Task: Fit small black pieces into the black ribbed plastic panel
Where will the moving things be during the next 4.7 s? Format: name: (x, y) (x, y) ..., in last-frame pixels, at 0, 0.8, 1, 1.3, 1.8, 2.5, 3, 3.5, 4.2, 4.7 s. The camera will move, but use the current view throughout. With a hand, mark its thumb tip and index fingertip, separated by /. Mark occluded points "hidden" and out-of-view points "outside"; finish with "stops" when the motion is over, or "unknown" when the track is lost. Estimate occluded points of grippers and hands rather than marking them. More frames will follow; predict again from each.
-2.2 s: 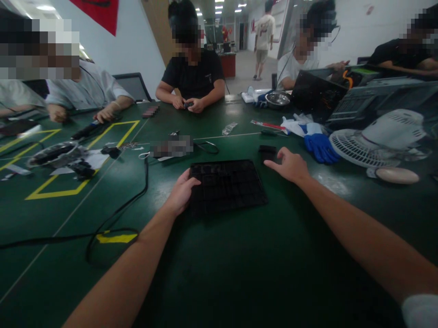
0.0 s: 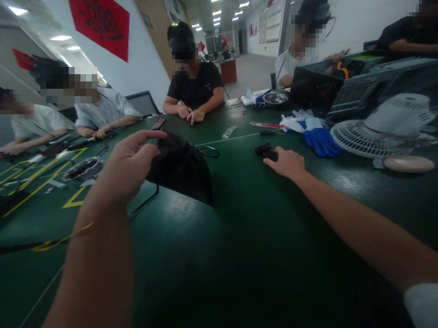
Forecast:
black ribbed plastic panel: (181, 169) (210, 184) (214, 182) (214, 182) (223, 193) (232, 205) (232, 205) (231, 206) stops
small black plastic bracket: (267, 152) (267, 152) (267, 152) (267, 152) (266, 152) (286, 139) (245, 154) (228, 178) (226, 189) (219, 181)
left hand: (165, 152)/(169, 141) (188, 190)/(184, 178) (193, 189)/(190, 177) (205, 177)/(198, 165) (225, 182)/(219, 171) (200, 177)/(204, 176) (201, 178)/(206, 178) stops
right hand: (264, 159)/(274, 156) (266, 159)/(275, 156) (266, 159)/(275, 156) (265, 158)/(275, 156) (262, 158)/(275, 155) (284, 143)/(285, 149) (241, 159)/(251, 166) (226, 191)/(228, 187) (226, 196)/(227, 193) (223, 192)/(228, 191)

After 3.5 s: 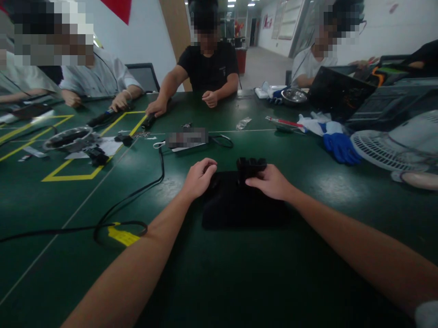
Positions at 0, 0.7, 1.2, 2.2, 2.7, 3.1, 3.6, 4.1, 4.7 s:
small black plastic bracket: (249, 169) (246, 182) (237, 172) (235, 171) (240, 172) (239, 171) (242, 160) (241, 161) (245, 165)
left hand: (214, 166)/(218, 167) (215, 167)/(217, 168) (216, 169)/(217, 170) (229, 173)/(225, 170) (233, 174)/(229, 169) (233, 174)/(229, 171) (240, 177)/(237, 164) (240, 178)/(246, 167) (246, 179)/(247, 185)
right hand: (245, 183)/(245, 180) (244, 189)/(245, 186) (240, 184)/(243, 184) (245, 185)/(239, 179) (247, 186)/(248, 182) (246, 184)/(246, 182) (247, 173)/(242, 173) (247, 177)/(241, 172) (249, 173)/(243, 156)

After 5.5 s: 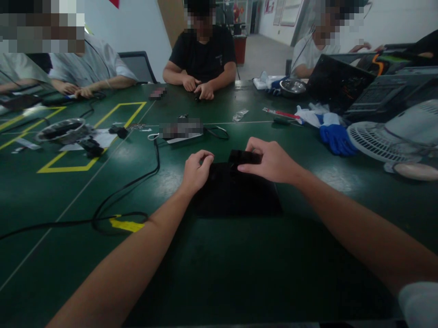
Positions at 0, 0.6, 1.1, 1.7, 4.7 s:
black ribbed plastic panel: (239, 190) (239, 191) (238, 192) (237, 189) (223, 170)
small black plastic bracket: (243, 160) (242, 168) (239, 170) (239, 170) hidden
right hand: (238, 170)/(250, 159) (237, 177)/(245, 166) (235, 179)/(243, 170) (271, 164)/(275, 158) (245, 161)/(243, 158)

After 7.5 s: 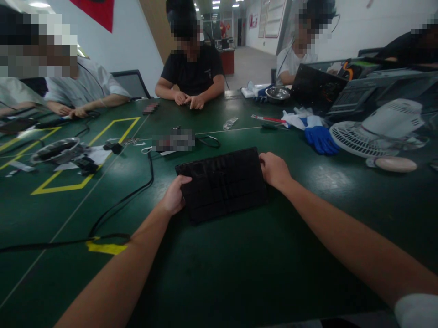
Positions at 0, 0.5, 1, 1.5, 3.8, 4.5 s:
right hand: (260, 163)/(258, 167) (258, 165)/(254, 169) (262, 143)/(265, 145) (229, 176)/(226, 174) (231, 166)/(227, 170) (224, 164)/(233, 167)

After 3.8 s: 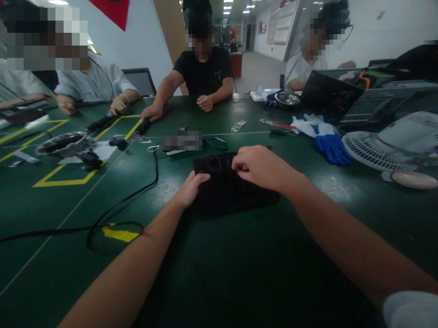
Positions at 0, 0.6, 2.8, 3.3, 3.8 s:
right hand: (241, 171)/(236, 174) (234, 168)/(242, 172) (241, 168)/(238, 166) stops

